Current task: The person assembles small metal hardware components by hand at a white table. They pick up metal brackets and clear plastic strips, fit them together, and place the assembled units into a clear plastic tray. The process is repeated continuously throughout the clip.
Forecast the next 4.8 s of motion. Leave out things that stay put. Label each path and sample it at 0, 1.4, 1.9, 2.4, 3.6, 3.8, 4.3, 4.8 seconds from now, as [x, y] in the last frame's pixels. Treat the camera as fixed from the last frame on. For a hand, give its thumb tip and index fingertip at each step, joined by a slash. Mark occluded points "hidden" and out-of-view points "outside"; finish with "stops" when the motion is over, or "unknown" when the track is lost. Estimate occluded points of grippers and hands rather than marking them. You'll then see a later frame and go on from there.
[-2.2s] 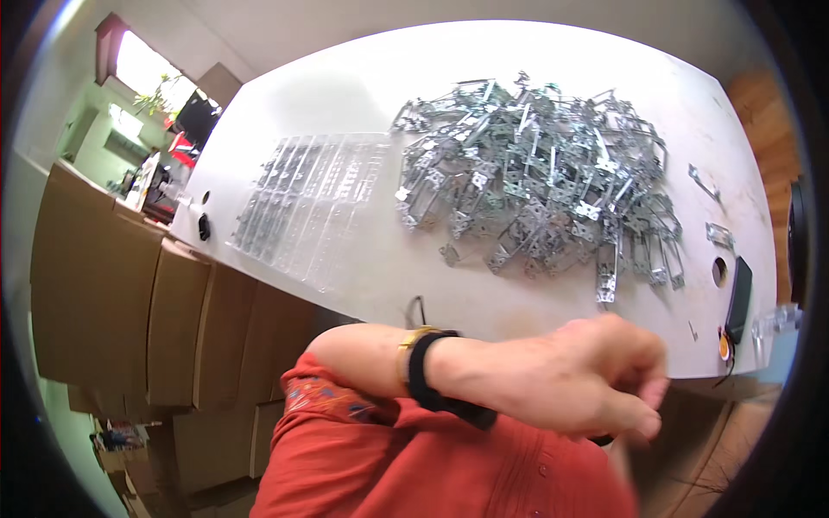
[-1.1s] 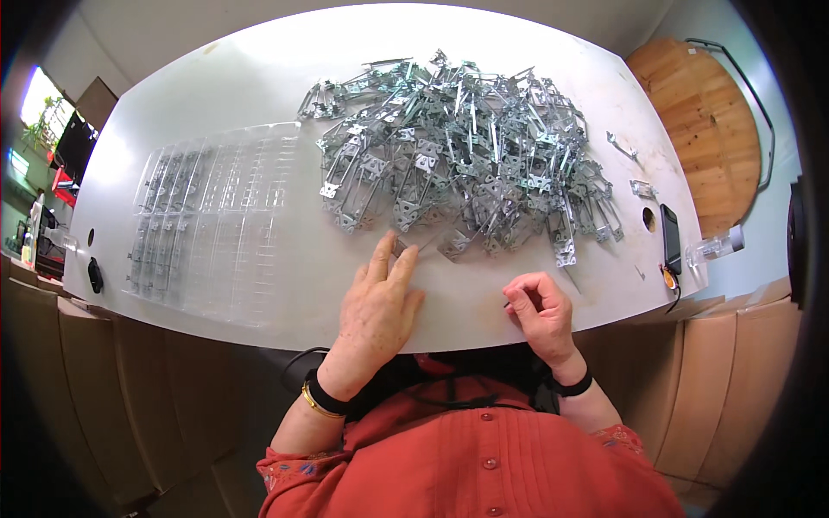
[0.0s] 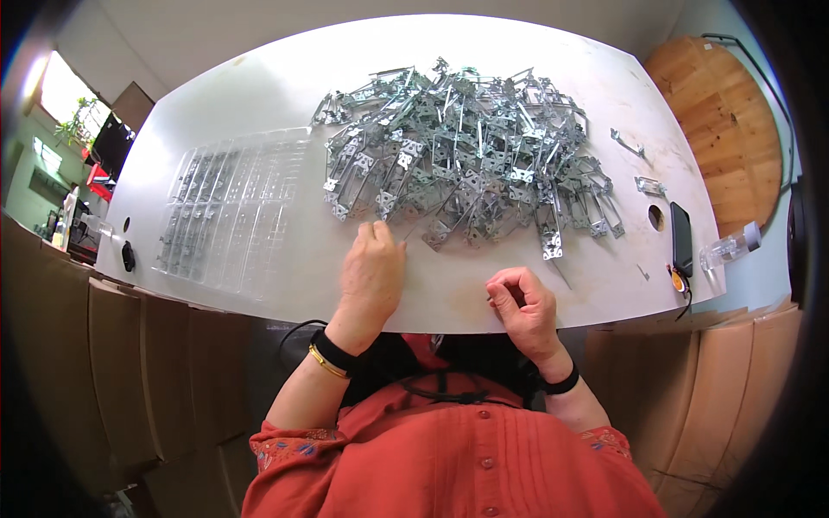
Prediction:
silver metal frame bracket: [405, 234] [440, 292] [435, 289] [436, 290] [437, 290] [439, 292] [430, 292] [431, 293]
small dark metal pin: [490, 299] [497, 279] [485, 276] [479, 278] [475, 275] [473, 278] [460, 277] [462, 277]
left hand: [401, 247]/[386, 233] [426, 292]/[426, 289] [419, 289]/[419, 284] [419, 291]/[419, 286] [413, 292]/[413, 288] [411, 292]/[411, 288] [401, 288]/[401, 286] [401, 285]/[399, 284]
right hand: [490, 286]/[495, 287] [506, 278]/[504, 267] [491, 277]/[490, 265] [485, 280]/[486, 270] [477, 283]/[477, 268] [474, 284]/[475, 271] [465, 287]/[467, 274] [462, 283]/[468, 276]

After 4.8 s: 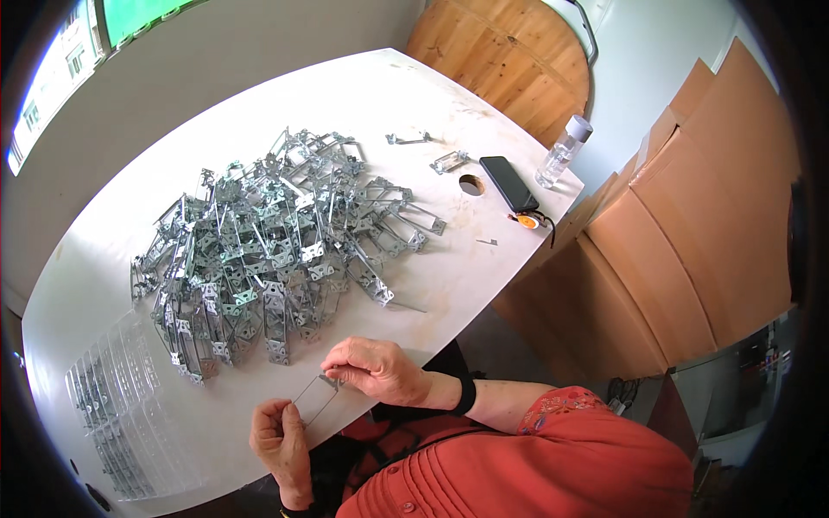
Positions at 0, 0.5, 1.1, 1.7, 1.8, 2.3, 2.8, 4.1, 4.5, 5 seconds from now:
small dark metal pin: [325, 370] [326, 369] [325, 371] [329, 370] [331, 370] [343, 369] [339, 374] [328, 376] [326, 375] [333, 368]
right hand: [330, 375]/[329, 368] [330, 375]/[329, 366] [328, 375]/[328, 367] [332, 374]/[334, 366] [335, 368]/[338, 360] [345, 366]/[344, 360] [342, 371]/[342, 365] [333, 380]/[331, 373] [331, 380]/[330, 373] [335, 369]/[342, 362]

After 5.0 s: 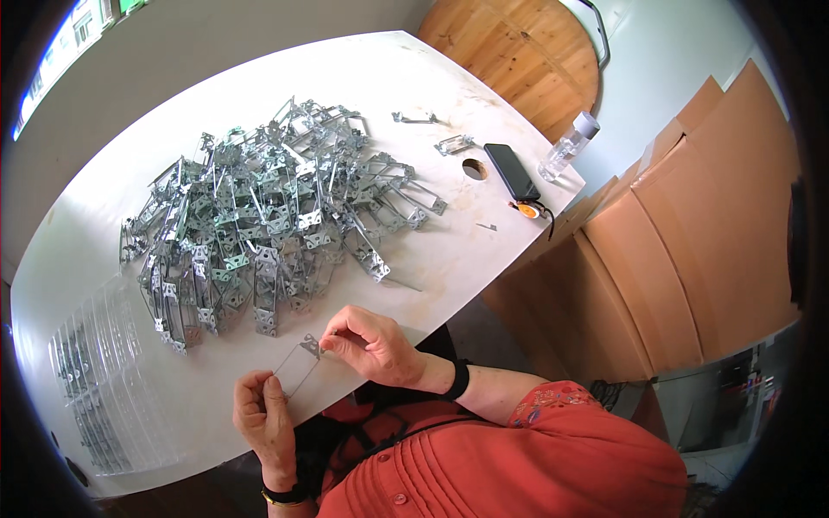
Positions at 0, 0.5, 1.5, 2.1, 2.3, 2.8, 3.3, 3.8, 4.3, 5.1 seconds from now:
silver metal frame bracket: [294, 369] [282, 375] [277, 378] [277, 383] [268, 387] [263, 375] [280, 380] [290, 379] stops
left hand: [269, 378]/[269, 376] [253, 381]/[254, 378] [262, 386]/[250, 372] [300, 379]/[299, 356] [289, 384]/[292, 371] [230, 385]/[228, 377] [257, 397]/[248, 383] [270, 393]/[262, 386] stops

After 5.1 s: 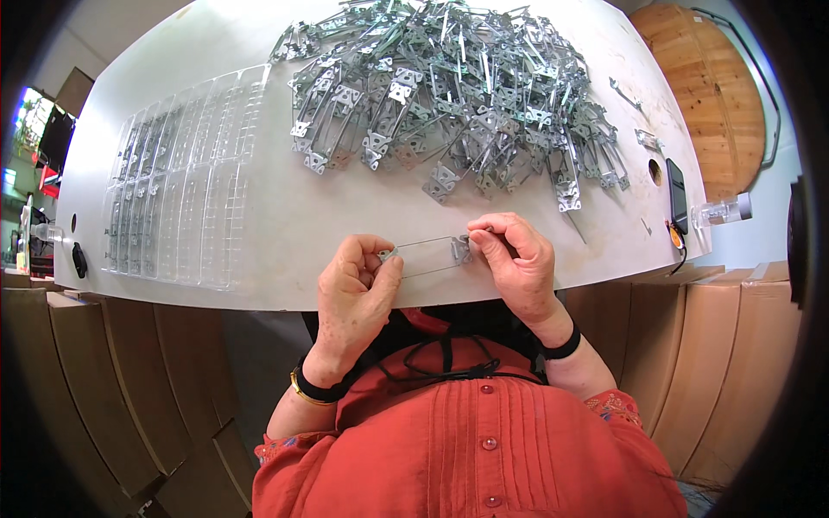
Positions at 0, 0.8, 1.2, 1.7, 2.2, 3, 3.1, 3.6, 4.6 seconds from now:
left hand: [395, 260]/[388, 249] [395, 256]/[386, 248] [396, 257]/[387, 249] [395, 256]/[385, 249] [395, 255]/[385, 248] [393, 255]/[385, 249] [395, 255]/[385, 248] [405, 253]/[396, 248] [411, 252]/[400, 247]
right hand: [474, 235]/[476, 228] [471, 237]/[475, 230] [471, 234]/[475, 229] [471, 233]/[474, 229] [473, 232]/[477, 227] [475, 247]/[478, 240] [475, 246]/[478, 242] [480, 248]/[485, 244] [481, 244]/[486, 239]

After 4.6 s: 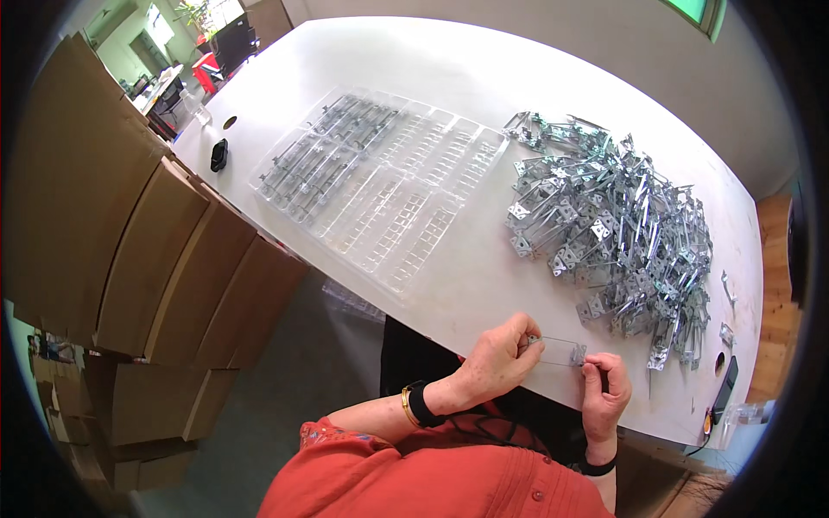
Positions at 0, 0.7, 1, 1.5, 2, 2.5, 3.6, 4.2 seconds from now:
silver metal frame bracket: [556, 351] [557, 350] [556, 350] [556, 350] [551, 346] [539, 345] [523, 331] [379, 216]
left hand: [541, 346]/[534, 338] [542, 345]/[535, 337] [541, 345]/[535, 337] [541, 344]/[537, 332] [534, 353]/[534, 332] [517, 338]/[515, 338] [502, 335]/[503, 321] [360, 232]/[360, 229]

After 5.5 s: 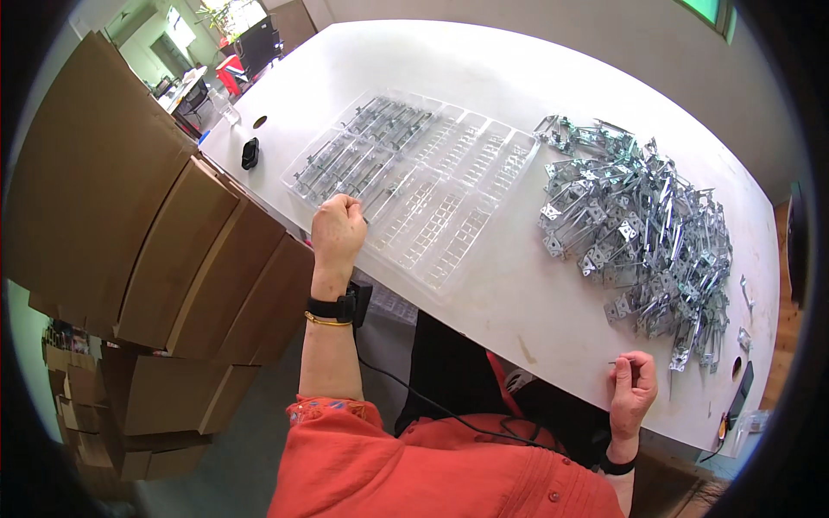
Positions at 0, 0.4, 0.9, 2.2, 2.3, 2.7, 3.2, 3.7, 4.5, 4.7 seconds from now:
small dark metal pin: [613, 363] [613, 362] [613, 362] [628, 385] [625, 387] [624, 388] [626, 385] [632, 381] [628, 376] [626, 376]
left hand: [354, 205]/[357, 203] [350, 220]/[362, 212] [348, 218]/[355, 210] [540, 312]/[519, 329] [539, 311]/[518, 330] [538, 310]/[518, 329] [547, 307]/[525, 323] [558, 315]/[537, 323] [559, 263]/[552, 243] [552, 249]/[549, 239]
right hand: [621, 359]/[623, 361] [621, 360]/[623, 360] [620, 361]/[621, 362] [621, 392]/[632, 389] [620, 392]/[631, 389] [620, 394]/[630, 390] [624, 387]/[632, 385] [630, 381]/[636, 383] [626, 378]/[632, 380] [623, 378]/[630, 380]

